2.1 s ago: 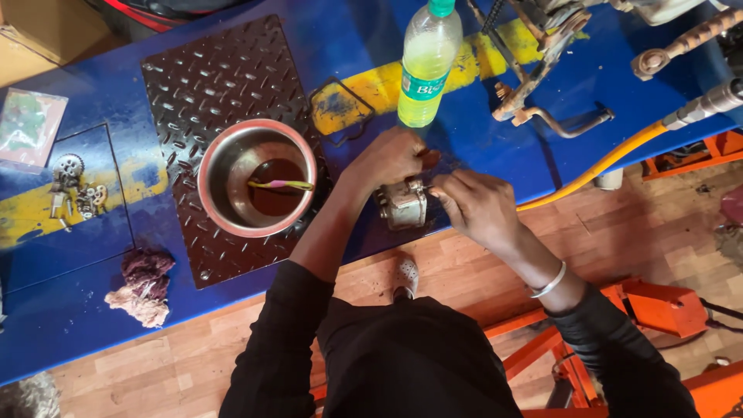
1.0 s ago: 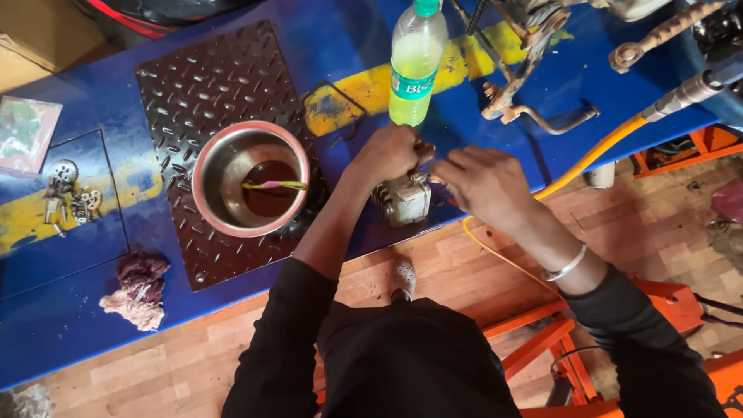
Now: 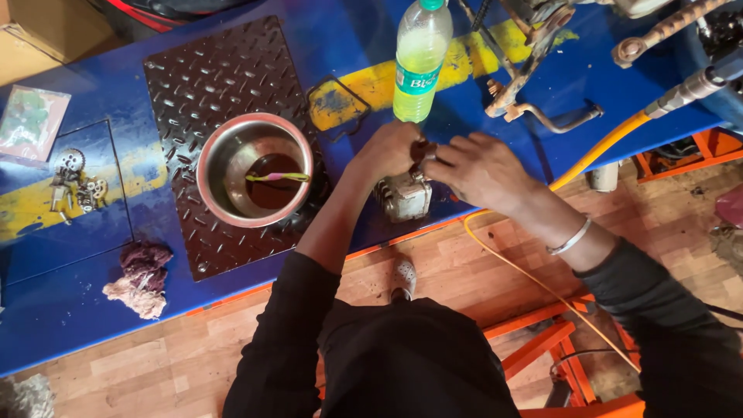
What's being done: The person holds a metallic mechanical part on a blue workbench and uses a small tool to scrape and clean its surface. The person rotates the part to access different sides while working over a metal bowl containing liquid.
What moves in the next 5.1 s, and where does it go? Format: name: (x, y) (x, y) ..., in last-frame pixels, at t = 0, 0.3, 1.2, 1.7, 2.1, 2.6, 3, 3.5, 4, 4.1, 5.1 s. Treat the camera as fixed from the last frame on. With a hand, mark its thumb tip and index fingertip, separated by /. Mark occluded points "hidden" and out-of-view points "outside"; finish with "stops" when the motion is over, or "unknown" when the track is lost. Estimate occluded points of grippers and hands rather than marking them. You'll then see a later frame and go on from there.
grey finned metal engine cover: (406, 195) (403, 194) (430, 178) (433, 168) stops
small flat scraper blade: (418, 174) (414, 174) (434, 186) (446, 192) (445, 190) (444, 194) (443, 196) (447, 195) (447, 196) (449, 198) (454, 197)
left hand: (424, 149)/(416, 150) (429, 147)/(410, 156) (422, 209)/(422, 195) (429, 195)/(424, 188) stops
right hand: (447, 178)/(434, 171) (446, 176)/(436, 173) (453, 193)/(464, 181) (449, 193)/(456, 192) (450, 195)/(457, 197) (452, 199)/(457, 199) (445, 198)/(454, 211) (452, 199)/(461, 209) stops

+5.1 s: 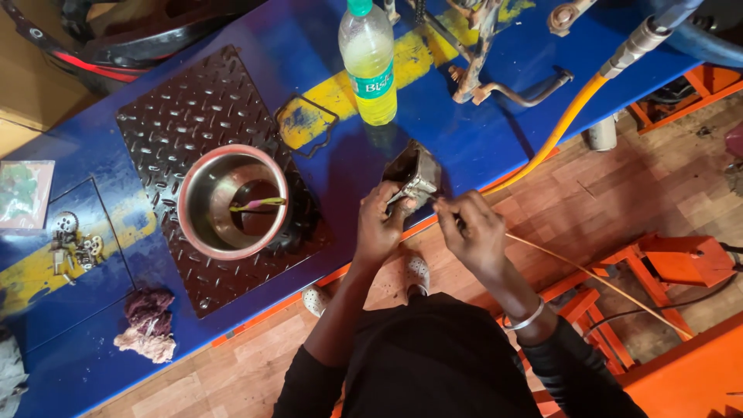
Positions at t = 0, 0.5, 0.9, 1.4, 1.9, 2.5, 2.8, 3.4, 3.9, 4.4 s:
small flat scraper blade: (433, 199) (427, 200) (428, 194) (427, 196) (432, 191) (445, 181) (424, 195) (421, 199) (419, 196) (406, 204)
left hand: (414, 199)/(406, 194) (413, 197)/(406, 191) (412, 194)/(406, 188) (413, 196)/(407, 193) (417, 200)/(411, 193) (417, 200)/(408, 195) (413, 198)/(406, 194) (408, 198)/(403, 196) (405, 197)/(400, 195) (399, 199)/(398, 196)
right hand: (436, 204)/(446, 209) (433, 206)/(438, 207) (437, 196)/(442, 201) (435, 201)/(446, 206) (439, 197)/(447, 203) (452, 181)/(461, 186) (431, 200)/(440, 201) (427, 202)/(437, 206) (427, 199)/(435, 202) (414, 210)/(421, 206)

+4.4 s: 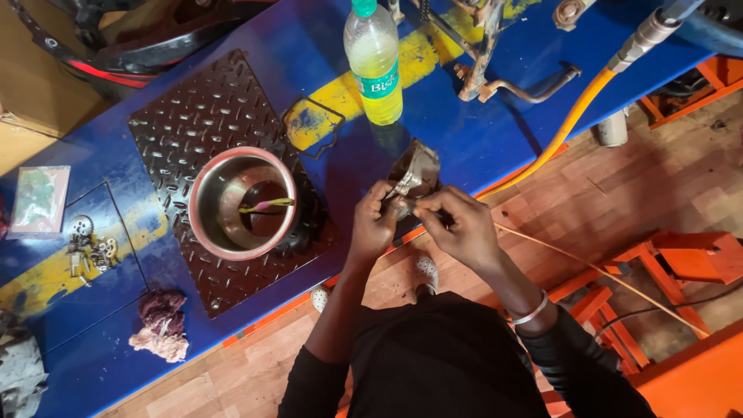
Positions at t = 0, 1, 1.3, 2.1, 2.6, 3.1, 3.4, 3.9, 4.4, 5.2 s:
grey finned metal engine cover: (414, 172) (395, 195) (396, 191) (396, 189) (398, 189) (401, 183) (402, 188) (400, 185) (402, 186) (408, 173)
small flat scraper blade: (410, 203) (408, 198) (397, 200) (402, 186) (406, 185) (389, 204) (407, 194) (387, 218) (407, 209) (423, 172)
left hand: (404, 199)/(402, 196) (405, 227)/(376, 208) (404, 221)/(386, 200) (408, 220)/(378, 193) (411, 222)/(390, 200) (408, 223)/(388, 199) (411, 223)/(391, 200) (407, 223)/(381, 194) (410, 219)/(385, 193) (419, 189)/(400, 144)
right hand: (419, 210)/(425, 205) (419, 196)/(421, 191) (408, 202)/(406, 199) (410, 189)/(416, 183) (415, 190)/(418, 182) (396, 207)/(400, 200) (416, 197)/(422, 190) (398, 227)/(399, 218) (414, 213)/(415, 209) (432, 177)/(435, 168)

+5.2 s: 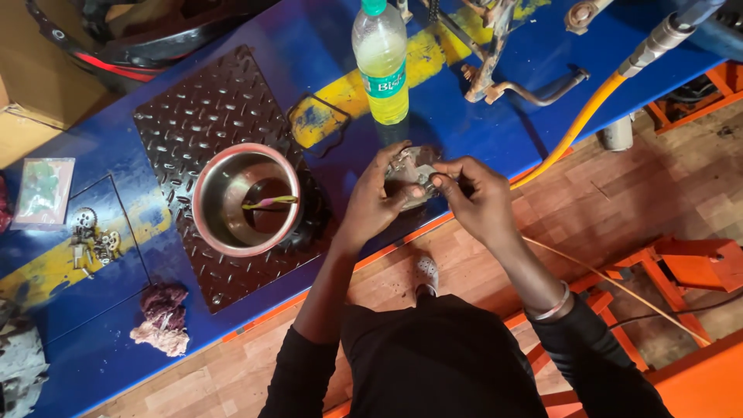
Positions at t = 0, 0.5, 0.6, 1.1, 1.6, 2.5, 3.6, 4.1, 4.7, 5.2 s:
grey finned metal engine cover: (412, 173) (419, 172) (421, 171) (423, 170) (422, 169) (423, 164) (425, 160) (427, 158) (431, 166) (413, 161)
small flat scraper blade: (427, 172) (438, 171) (423, 196) (441, 167) (438, 168) (442, 162) (445, 143) (449, 142) (459, 148) (466, 152)
left hand: (423, 190)/(405, 143) (416, 155)/(414, 140) (414, 148)/(413, 135) (421, 150)/(420, 135) (422, 148)/(420, 134) (419, 141)/(418, 127) (430, 120)/(427, 117) (438, 119)/(435, 117) (446, 128)/(446, 121) (399, 126)/(400, 124)
right hand: (437, 178)/(439, 168) (446, 175)/(443, 174) (434, 205)/(429, 200) (451, 173)/(458, 169) (447, 176)/(455, 177) (448, 168)/(456, 166) (456, 149)/(462, 144) (465, 144)/(461, 136) (466, 153)/(457, 148) (473, 163)/(478, 154)

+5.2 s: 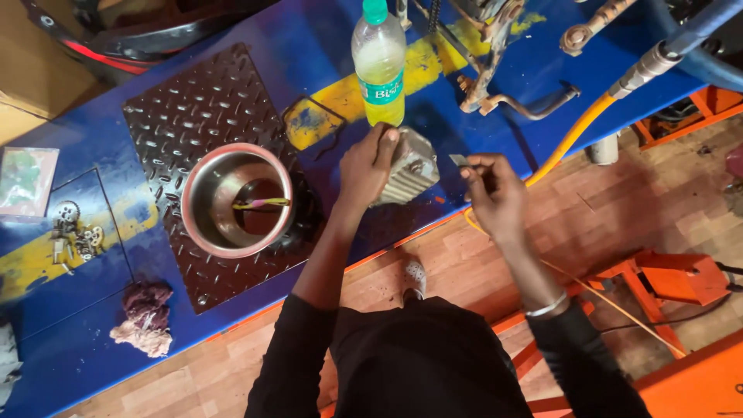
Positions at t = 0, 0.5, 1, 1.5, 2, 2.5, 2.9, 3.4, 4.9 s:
grey finned metal engine cover: (406, 167) (392, 181) (391, 185) (394, 190) (398, 188) (379, 197) (393, 191) (408, 192) (423, 198)
small flat scraper blade: (459, 160) (411, 180) (420, 180) (420, 171) (425, 160) (396, 177) (406, 174) (429, 178) (440, 192)
left hand: (393, 133)/(394, 130) (367, 160)/(372, 161) (366, 167)/(367, 162) (385, 176)/(384, 170) (370, 185)/(378, 180) (399, 215)/(365, 172) (400, 209)/(388, 171) (410, 211)/(404, 174) (421, 218)/(420, 179)
right hand: (465, 171)/(470, 162) (423, 186)/(422, 180) (428, 188)/(434, 180) (430, 175)/(432, 169) (434, 167)/(437, 162) (406, 181)/(408, 172) (417, 178)/(420, 168) (438, 184)/(441, 174) (447, 197)/(450, 188)

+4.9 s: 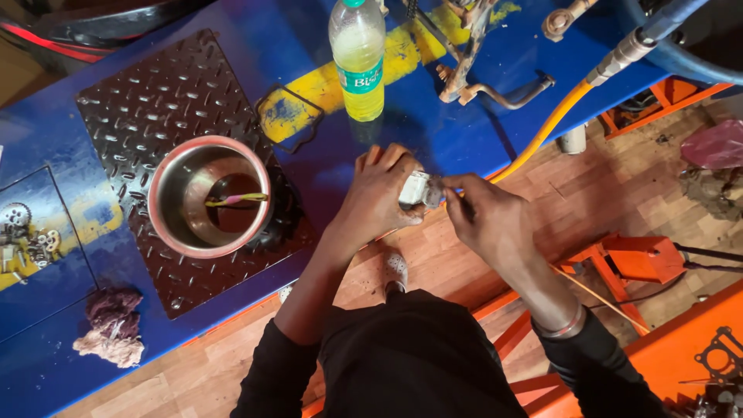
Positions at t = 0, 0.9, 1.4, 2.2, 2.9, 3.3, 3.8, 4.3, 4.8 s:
grey finned metal engine cover: (419, 190) (391, 185) (388, 182) (409, 166) (412, 173) (408, 169) (408, 167) (406, 170) (402, 175)
small flat scraper blade: (439, 185) (411, 168) (423, 185) (426, 204) (444, 175) (450, 160) (433, 176) (412, 199) (409, 185)
left hand: (418, 212)/(416, 171) (395, 207)/(384, 169) (396, 209)/(392, 195) (429, 204)/(426, 187) (396, 204)/(402, 189) (388, 199)/(390, 185) (387, 197)/(388, 183) (386, 199)/(388, 185) (382, 195)/(385, 177)
right hand: (447, 189)/(449, 180) (424, 178)/(425, 164) (433, 200)/(429, 183) (437, 216)/(436, 200) (452, 188)/(456, 170) (457, 166)/(458, 166) (447, 178)/(439, 183) (420, 206)/(426, 204) (419, 194)/(428, 185)

